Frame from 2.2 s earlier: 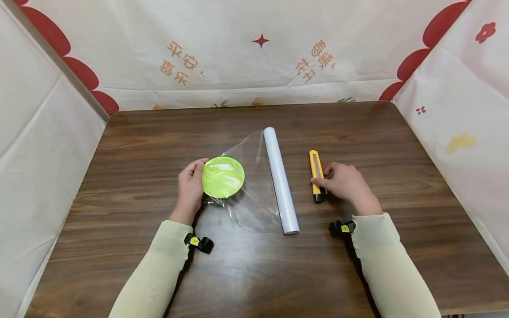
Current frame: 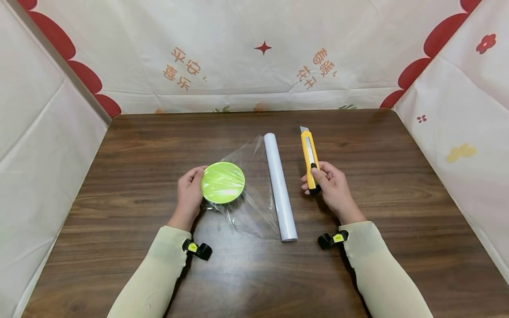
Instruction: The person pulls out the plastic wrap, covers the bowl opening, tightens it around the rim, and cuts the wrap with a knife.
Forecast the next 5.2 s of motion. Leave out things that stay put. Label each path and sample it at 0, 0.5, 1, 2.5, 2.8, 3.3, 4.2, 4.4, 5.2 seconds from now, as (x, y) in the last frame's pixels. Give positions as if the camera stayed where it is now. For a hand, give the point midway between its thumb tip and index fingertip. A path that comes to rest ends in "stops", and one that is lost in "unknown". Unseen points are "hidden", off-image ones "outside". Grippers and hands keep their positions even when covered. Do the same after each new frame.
yellow utility knife: (310, 161) (319, 156) (319, 155) (320, 155) (320, 138) (304, 109) (289, 125) stops
left hand: (214, 168) (214, 167) (214, 168) (209, 165) (204, 152) (246, 125) (268, 137) stops
right hand: (319, 168) (329, 164) (322, 161) (323, 156) (320, 142) (304, 119) (287, 136) (286, 138) (285, 140)

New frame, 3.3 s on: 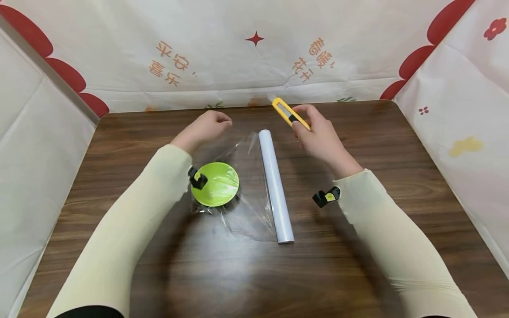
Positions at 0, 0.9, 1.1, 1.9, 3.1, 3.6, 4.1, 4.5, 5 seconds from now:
yellow utility knife: (292, 117) (274, 135) (272, 136) (271, 138) (272, 139) (274, 142) (274, 142) (275, 145) (275, 148)
left hand: (238, 123) (263, 134) stops
right hand: (300, 116) (283, 134) (282, 135) (280, 138) (282, 138) (285, 141) (285, 142) (286, 144) (285, 147)

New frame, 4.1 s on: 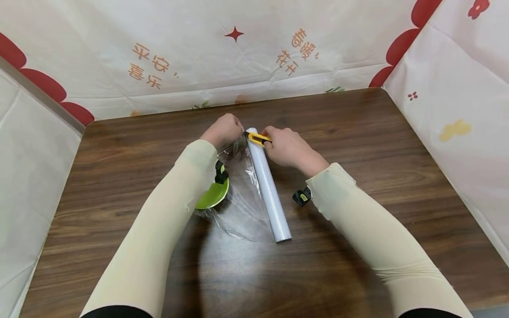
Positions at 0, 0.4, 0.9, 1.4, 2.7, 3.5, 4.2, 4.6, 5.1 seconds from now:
yellow utility knife: (261, 140) (261, 142) (261, 145) (263, 148) (266, 156) (267, 162) (268, 167) (269, 171) (270, 175)
left hand: (250, 131) (249, 130) (247, 130) (243, 131) (240, 132) stops
right hand: (272, 138) (272, 140) (272, 144) (273, 147) (277, 156) (279, 162) (280, 168) (280, 172) (281, 176)

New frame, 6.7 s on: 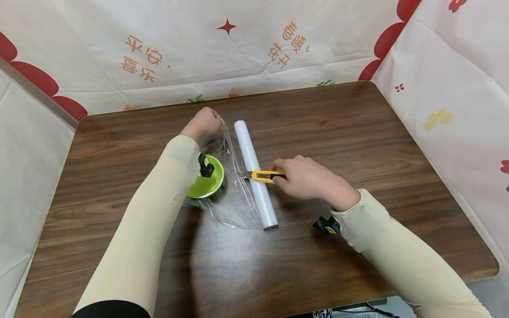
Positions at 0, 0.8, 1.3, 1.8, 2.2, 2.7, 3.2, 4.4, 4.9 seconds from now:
yellow utility knife: (268, 177) (271, 183) (271, 186) (272, 190) (272, 193) (273, 198) (275, 203) (278, 211) (278, 212)
right hand: (280, 177) (283, 184) (284, 187) (284, 192) (285, 194) (285, 199) (287, 204) (291, 213) (292, 215)

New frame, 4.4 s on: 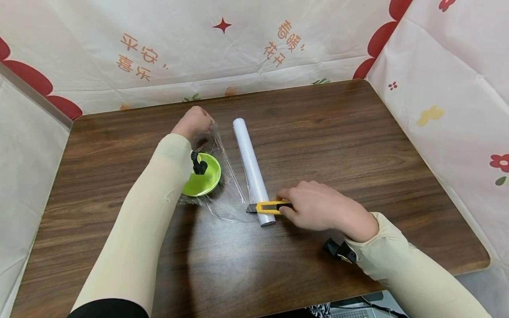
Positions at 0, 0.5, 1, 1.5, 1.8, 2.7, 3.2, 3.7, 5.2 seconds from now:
yellow utility knife: (274, 208) (275, 209) (275, 212) (276, 213) (276, 214) (278, 217) (276, 202) (271, 210) (275, 221)
right hand: (288, 209) (289, 211) (289, 214) (291, 216) (290, 216) (291, 217) (291, 206) (286, 212) (291, 224)

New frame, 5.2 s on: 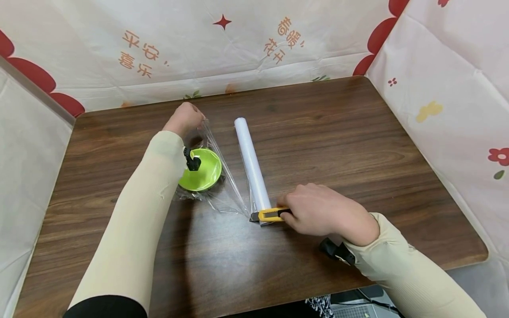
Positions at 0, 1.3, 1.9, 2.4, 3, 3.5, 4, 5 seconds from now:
yellow utility knife: (275, 215) (272, 216) (274, 218) (274, 217) (275, 217) (267, 213) (267, 227) (268, 153)
right hand: (290, 218) (288, 219) (289, 220) (290, 220) (291, 220) (280, 214) (280, 226) (284, 162)

